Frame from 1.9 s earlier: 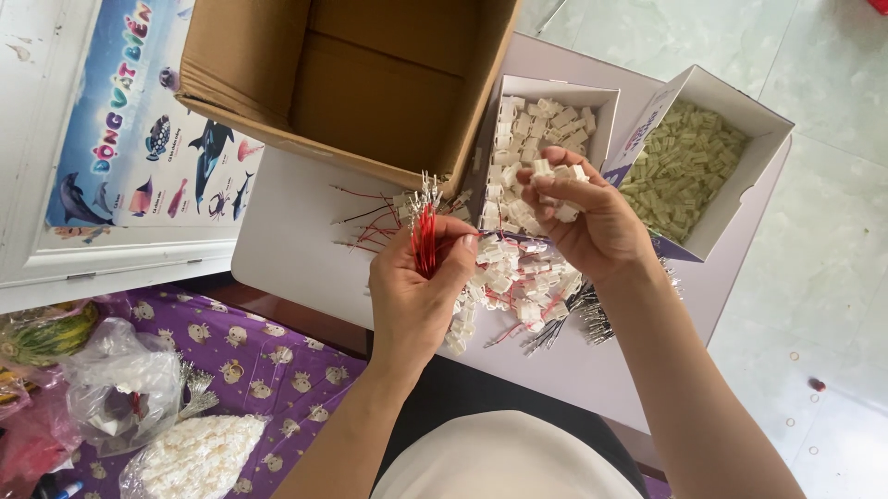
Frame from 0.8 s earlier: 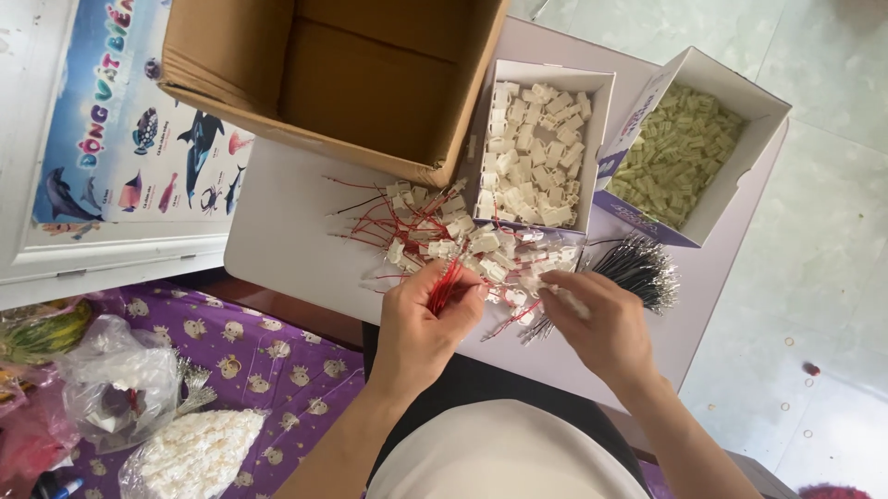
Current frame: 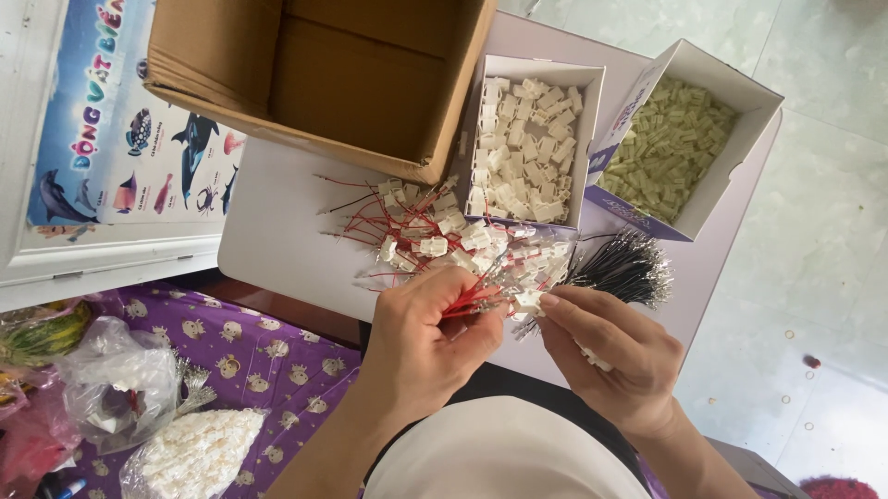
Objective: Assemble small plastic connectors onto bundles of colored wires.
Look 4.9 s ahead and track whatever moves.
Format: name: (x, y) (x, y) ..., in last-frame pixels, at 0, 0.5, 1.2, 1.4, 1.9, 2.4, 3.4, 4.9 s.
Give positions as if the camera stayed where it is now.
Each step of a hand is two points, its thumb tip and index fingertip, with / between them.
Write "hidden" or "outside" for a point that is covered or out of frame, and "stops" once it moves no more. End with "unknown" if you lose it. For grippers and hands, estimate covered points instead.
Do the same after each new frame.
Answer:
bundle of red wires: (469, 298) (466, 287) (461, 270) (451, 270) (453, 275) (476, 288) (488, 283) (459, 268)
handful of white plastic connectors: (594, 355) (585, 355) (586, 298) (578, 286) (574, 285) (573, 290) (588, 296) (584, 300)
left hand: (498, 310)/(473, 317) (491, 310)/(482, 311) (484, 275)/(488, 282) (482, 282)/(483, 286) (493, 299)/(480, 300) (504, 304)/(480, 306) (500, 301)/(486, 288) (489, 271)/(490, 282)
right hand: (545, 319)/(549, 301) (539, 327)/(538, 304) (588, 270)/(561, 261) (603, 264)/(560, 244) (581, 279)/(562, 249) (569, 273)/(557, 252) (555, 284)/(545, 276) (579, 262)/(544, 245)

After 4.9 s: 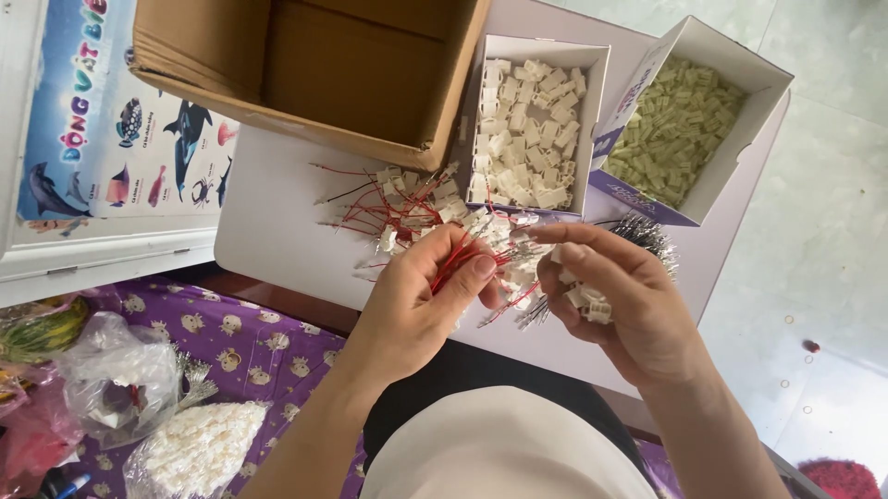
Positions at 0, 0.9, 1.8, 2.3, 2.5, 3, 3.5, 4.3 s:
bundle of red wires: (457, 258) (472, 262) (492, 273) (490, 261) (494, 271) (493, 271) (486, 259) (463, 251)
left hand: (487, 261)/(488, 272) (506, 284)/(500, 266) (507, 295)/(501, 275) (515, 293)/(507, 283) (515, 302)/(500, 293) (508, 304)/(502, 296) (508, 287)/(500, 287) (500, 280)/(492, 282)
right hand: (579, 250)/(544, 234) (595, 285)/(558, 262) (571, 307)/(564, 270) (562, 311)/(557, 278) (556, 310)/(547, 275) (549, 307)/(556, 292) (550, 304)/(539, 279) (578, 277)/(562, 244)

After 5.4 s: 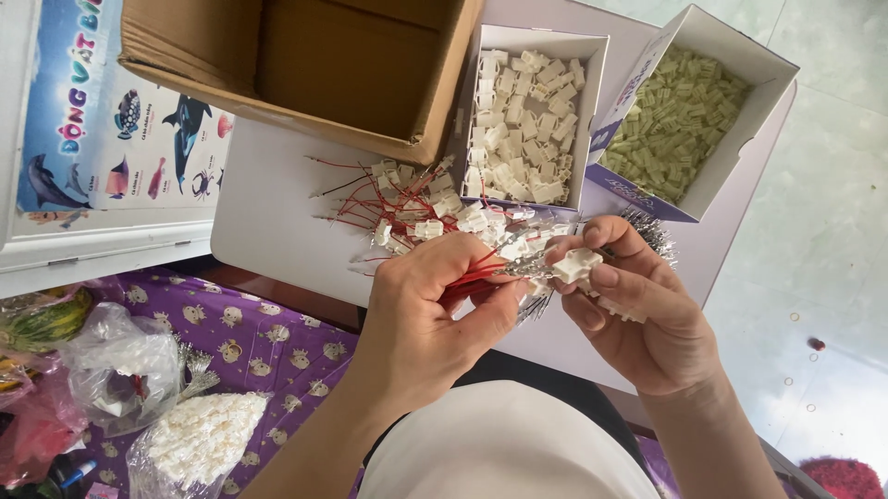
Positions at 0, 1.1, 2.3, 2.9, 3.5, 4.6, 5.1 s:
bundle of red wires: (477, 273) (453, 256) (466, 254) (462, 249) (471, 256) (484, 263) (481, 261)
handful of white plastic connectors: (591, 279) (578, 266) (574, 291) (599, 258) (598, 277) (597, 285) (588, 278)
left hand: (518, 291)/(482, 299) (503, 273)/(490, 279) (503, 279)/(493, 288) (498, 256)/(497, 261) (503, 272)/(493, 283) (511, 290)/(499, 304) (508, 289)/(494, 300)
right hand: (602, 273)/(596, 244) (586, 274)/(585, 249) (558, 284)/(553, 262) (614, 254)/(597, 226) (610, 257)/(575, 241) (611, 270)/(589, 252) (584, 280)/(566, 245)

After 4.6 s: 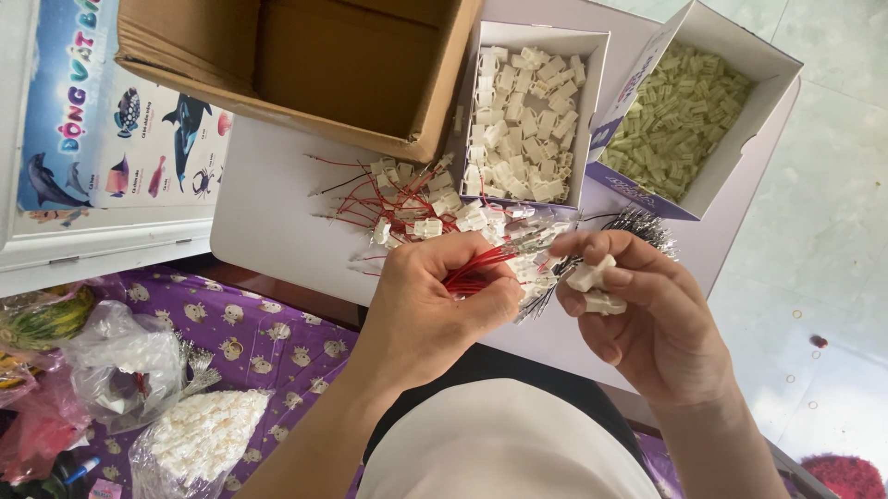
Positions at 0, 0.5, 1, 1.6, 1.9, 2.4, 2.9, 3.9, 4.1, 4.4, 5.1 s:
bundle of red wires: (483, 262) (480, 260) (475, 251) (483, 259) (489, 262) (480, 249) (475, 248) (518, 258) (511, 258) (497, 258) (505, 260)
handful of white plastic connectors: (597, 284) (588, 276) (589, 279) (591, 283) (588, 289) (586, 286) (623, 255) (596, 271) (596, 269) stops
left hand: (510, 289)/(498, 303) (507, 288)/(493, 299) (501, 277)/(491, 287) (515, 283)/(498, 295) (514, 287)/(505, 290) (511, 270)/(501, 276) (511, 256)/(506, 260) (532, 274)/(519, 263) (533, 275)/(517, 265) (520, 271)/(504, 271) (532, 273)/(516, 267)
right hand: (611, 269)/(589, 251) (584, 279)/(566, 244) (565, 279)/(552, 243) (570, 285)/(556, 249) (567, 291)/(553, 258) (563, 289)/(548, 256) (626, 260)/(618, 220) (598, 253)/(585, 242) (608, 249)/(590, 238) (613, 248)/(591, 226) (603, 254)/(590, 234)

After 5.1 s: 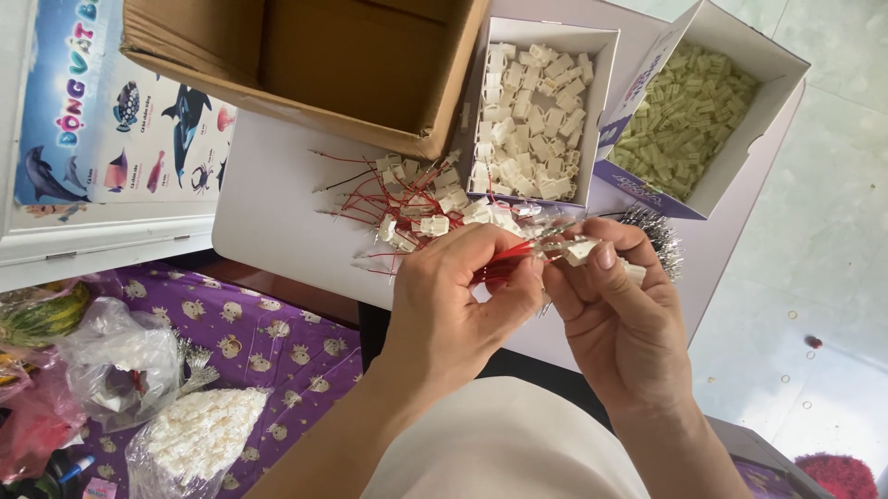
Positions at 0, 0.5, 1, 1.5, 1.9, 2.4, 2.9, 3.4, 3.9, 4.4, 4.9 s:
bundle of red wires: (509, 255) (498, 247) (483, 243) (483, 244) (482, 249) (483, 249) (496, 251) (498, 252) (491, 250) (475, 256) (379, 199)
handful of white plastic connectors: (601, 259) (593, 264) (655, 245) (598, 251) (599, 255) (587, 263) (574, 263) (566, 260) (560, 262) hidden hidden
left hand: (536, 268)/(521, 262) (534, 255)/(518, 241) (520, 258)/(513, 258) (511, 270)/(509, 263) (515, 267)/(508, 267) (514, 270)/(504, 276) (530, 272)/(513, 276) (521, 274)/(505, 271) (521, 272)/(507, 275) (506, 284)/(497, 287) (394, 207)/(421, 223)
right hand: (607, 249)/(594, 230) (586, 257)/(583, 237) (700, 226)/(658, 223) (604, 262)/(600, 215) (589, 279)/(578, 242) (581, 285)/(576, 234) (572, 277)/(568, 238) (581, 266)/(560, 246) (581, 266)/(560, 242) (530, 282)/(521, 256) (501, 244)/(488, 239)

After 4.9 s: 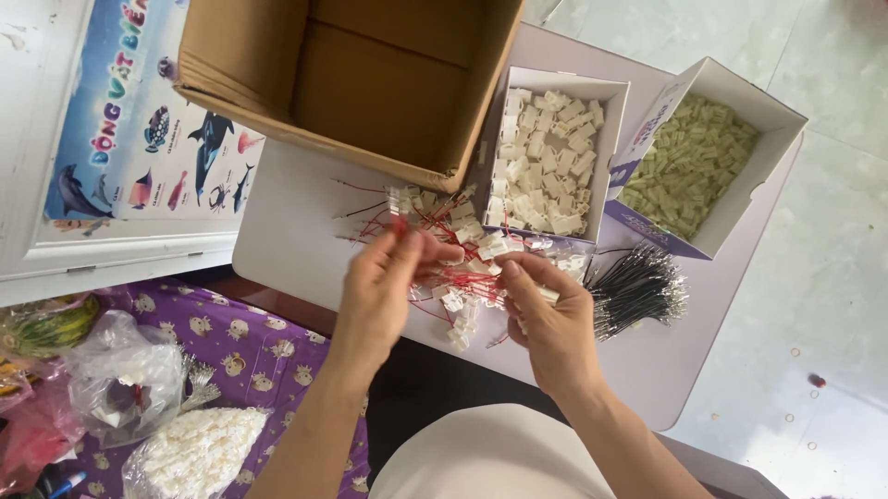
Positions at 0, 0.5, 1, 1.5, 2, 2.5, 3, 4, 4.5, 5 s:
bundle of red wires: (400, 226) (374, 225) (391, 220) (410, 217) (432, 227) (430, 223) (443, 214) (486, 229) stops
small handful of white plastic connectors: hidden hidden hidden hidden hidden (562, 167) (538, 207) (554, 245) (579, 248) (569, 249)
left hand: (413, 234)/(438, 249) (386, 228)/(407, 232) (403, 225)/(423, 228) (423, 226)/(444, 232) (450, 233)/(456, 243) (456, 237)/(463, 241) (486, 232)/(485, 231) (502, 245)/(492, 231) (504, 243)/(497, 244) (509, 247)/(496, 240)
right hand: (512, 272)/(499, 266) (424, 243)/(423, 205) (543, 222)/(510, 185) (553, 218)/(502, 179) (541, 210)/(505, 182) (549, 177)/(531, 142) (559, 203)/(524, 166) (555, 239)/(526, 229) (595, 227)/(563, 206) (586, 250)/(568, 219)

